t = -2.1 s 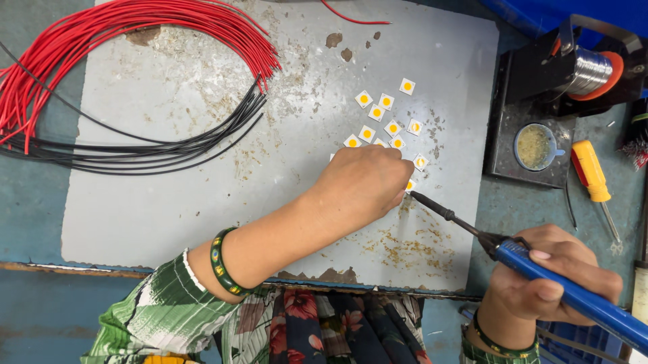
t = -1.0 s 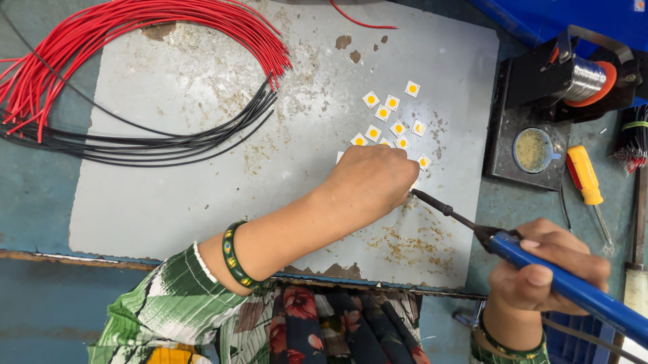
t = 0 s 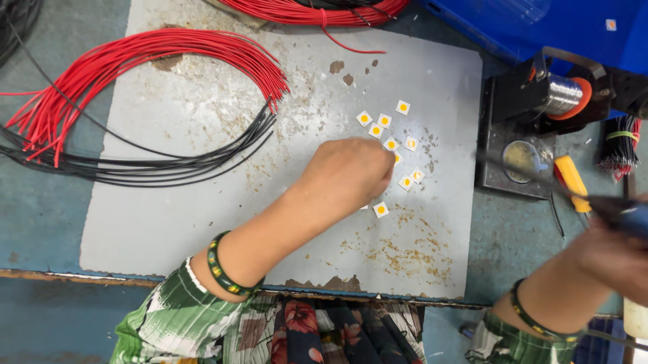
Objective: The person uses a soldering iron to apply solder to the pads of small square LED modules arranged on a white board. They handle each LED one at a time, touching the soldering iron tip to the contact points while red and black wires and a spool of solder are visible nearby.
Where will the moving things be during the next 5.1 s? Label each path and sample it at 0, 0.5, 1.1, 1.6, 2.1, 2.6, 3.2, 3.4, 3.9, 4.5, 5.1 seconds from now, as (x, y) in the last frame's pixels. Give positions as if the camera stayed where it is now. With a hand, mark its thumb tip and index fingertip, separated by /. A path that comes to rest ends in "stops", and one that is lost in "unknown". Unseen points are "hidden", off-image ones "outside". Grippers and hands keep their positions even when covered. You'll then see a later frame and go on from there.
blue-handled soldering iron: (620, 212) (515, 237) (488, 232) (484, 231) (488, 230) (490, 242) (470, 249) (467, 248) (460, 249) (456, 253) (498, 199)
left hand: (382, 174)/(375, 174) (375, 189)/(379, 184) (375, 175)/(386, 169) (375, 173)/(386, 171) (379, 171)/(385, 170) (375, 182)/(388, 180) (380, 184)/(388, 184) (379, 182)/(388, 182) (377, 181)/(385, 180) (370, 181)/(384, 180) (361, 157)/(374, 143)
right hand: outside (544, 255)/(545, 226) (496, 245)/(505, 219) (490, 240)/(501, 217) (512, 246)/(518, 218) (522, 258)/(514, 235) (481, 275)/(484, 240) (475, 270)/(480, 237) (465, 268)/(471, 238) (461, 261)/(475, 241) (528, 205)/(526, 188)

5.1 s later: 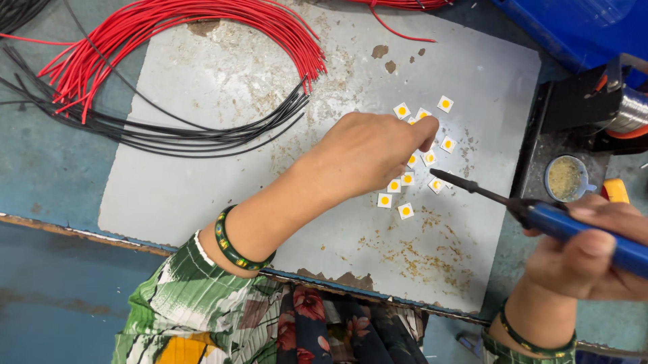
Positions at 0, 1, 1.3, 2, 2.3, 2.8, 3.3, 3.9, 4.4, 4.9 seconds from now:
blue-handled soldering iron: (562, 224) (536, 217) (530, 221) (534, 221) (531, 219) (562, 229) (567, 230) (549, 238) (521, 238) (518, 238)
right hand: (605, 238)/(599, 216) (558, 223)/(564, 202) (557, 230)/(563, 207) (550, 229)/(561, 209) (548, 227)/(559, 211) (601, 254)/(592, 224) (606, 257)/(593, 226) (579, 253)/(578, 235) (532, 247)/(551, 231) (528, 247)/(547, 228)

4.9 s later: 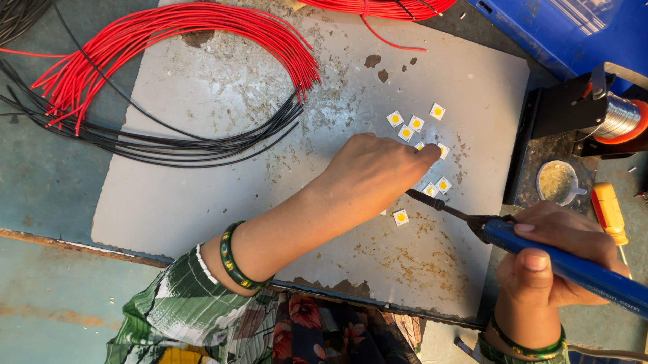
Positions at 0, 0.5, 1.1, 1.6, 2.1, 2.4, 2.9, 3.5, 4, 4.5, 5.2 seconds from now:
blue-handled soldering iron: (523, 246) (522, 243) (551, 247) (527, 212) (531, 207) (531, 208) (528, 211) (535, 209) (547, 217) (539, 218) (529, 219)
left hand: (398, 171)/(422, 152) (398, 172)/(423, 151) (400, 152)/(413, 135) (400, 136)/(409, 123) (402, 135)/(415, 118) (404, 135)/(415, 119) (400, 141)/(415, 121) (401, 130)/(411, 114) (410, 155)/(424, 137) stops
right hand: (534, 255)/(551, 235) (529, 255)/(544, 230) (588, 265)/(576, 239) (536, 217)/(545, 200) (546, 210)/(551, 194) (547, 213)/(553, 196) (541, 221)/(549, 199) (546, 221)/(551, 195) (579, 222)/(576, 197) (563, 224)/(562, 202) (548, 226)/(552, 203)

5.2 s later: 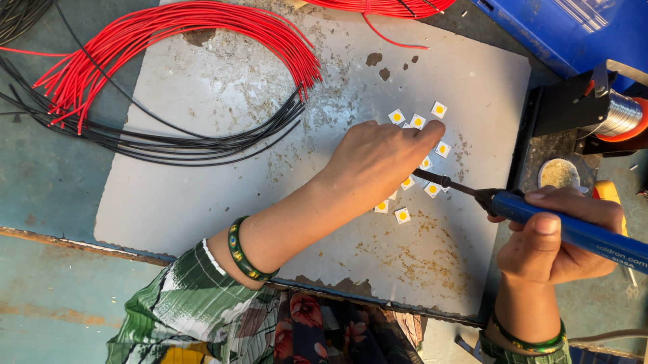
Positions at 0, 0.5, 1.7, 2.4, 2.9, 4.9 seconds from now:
blue-handled soldering iron: (529, 213) (538, 217) (523, 177) (517, 180) (536, 178) (534, 162)
left hand: (405, 151)/(421, 131) (394, 118)/(400, 93) (385, 111)/(384, 81) (393, 113)/(386, 81) (395, 113)/(385, 81) (397, 100)/(395, 69)
right hand: (547, 220)/(551, 198) (563, 229)/(571, 203) (534, 181)/(534, 167) (525, 187)/(530, 170) (559, 191)/(554, 170) (567, 170)/(550, 164)

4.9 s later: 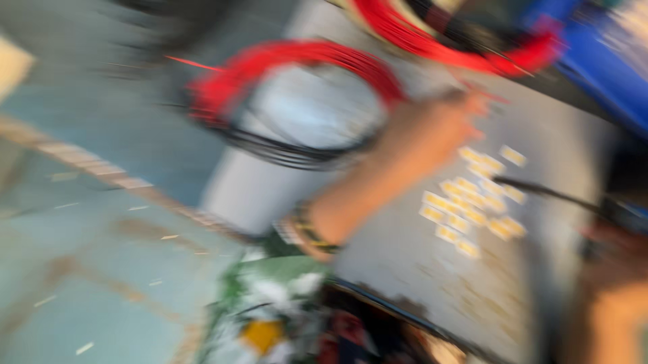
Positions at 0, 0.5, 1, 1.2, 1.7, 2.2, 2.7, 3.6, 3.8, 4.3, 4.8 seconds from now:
blue-handled soldering iron: (620, 214) (595, 217) (573, 219) (588, 248) (591, 248) (585, 247) (598, 250) (560, 270) (578, 268) (617, 252) outside
left hand: (476, 134)/(479, 106) (461, 131)/(454, 119) (471, 133)/(462, 113) (462, 141)/(456, 122) (464, 140)/(457, 122) (465, 141)/(457, 121) (465, 141)/(459, 120) (465, 141)/(458, 122) (464, 141)/(458, 122) (463, 145)/(454, 124) (447, 157)/(452, 119)

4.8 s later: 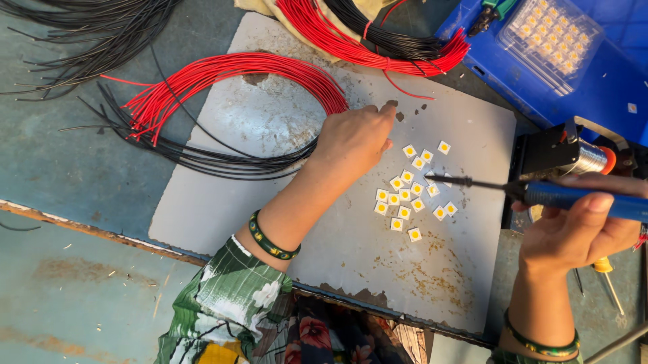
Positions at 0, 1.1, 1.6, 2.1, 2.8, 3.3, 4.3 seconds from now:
blue-handled soldering iron: (562, 196) (503, 194) (511, 198) (552, 205) (502, 224) (548, 223) (519, 235)
left hand: (387, 145)/(387, 108) (393, 143)/(388, 114) (395, 140)/(388, 118) (392, 142)/(390, 108) (392, 141)/(390, 108) (392, 140)/(389, 109) (383, 142)/(373, 127)
right hand: (601, 202)/(574, 191) (512, 202)/(509, 184) (510, 207)/(520, 184) (585, 213)/(560, 198) (508, 235)/(510, 209) (576, 243)/(572, 217) (524, 245)/(517, 223)

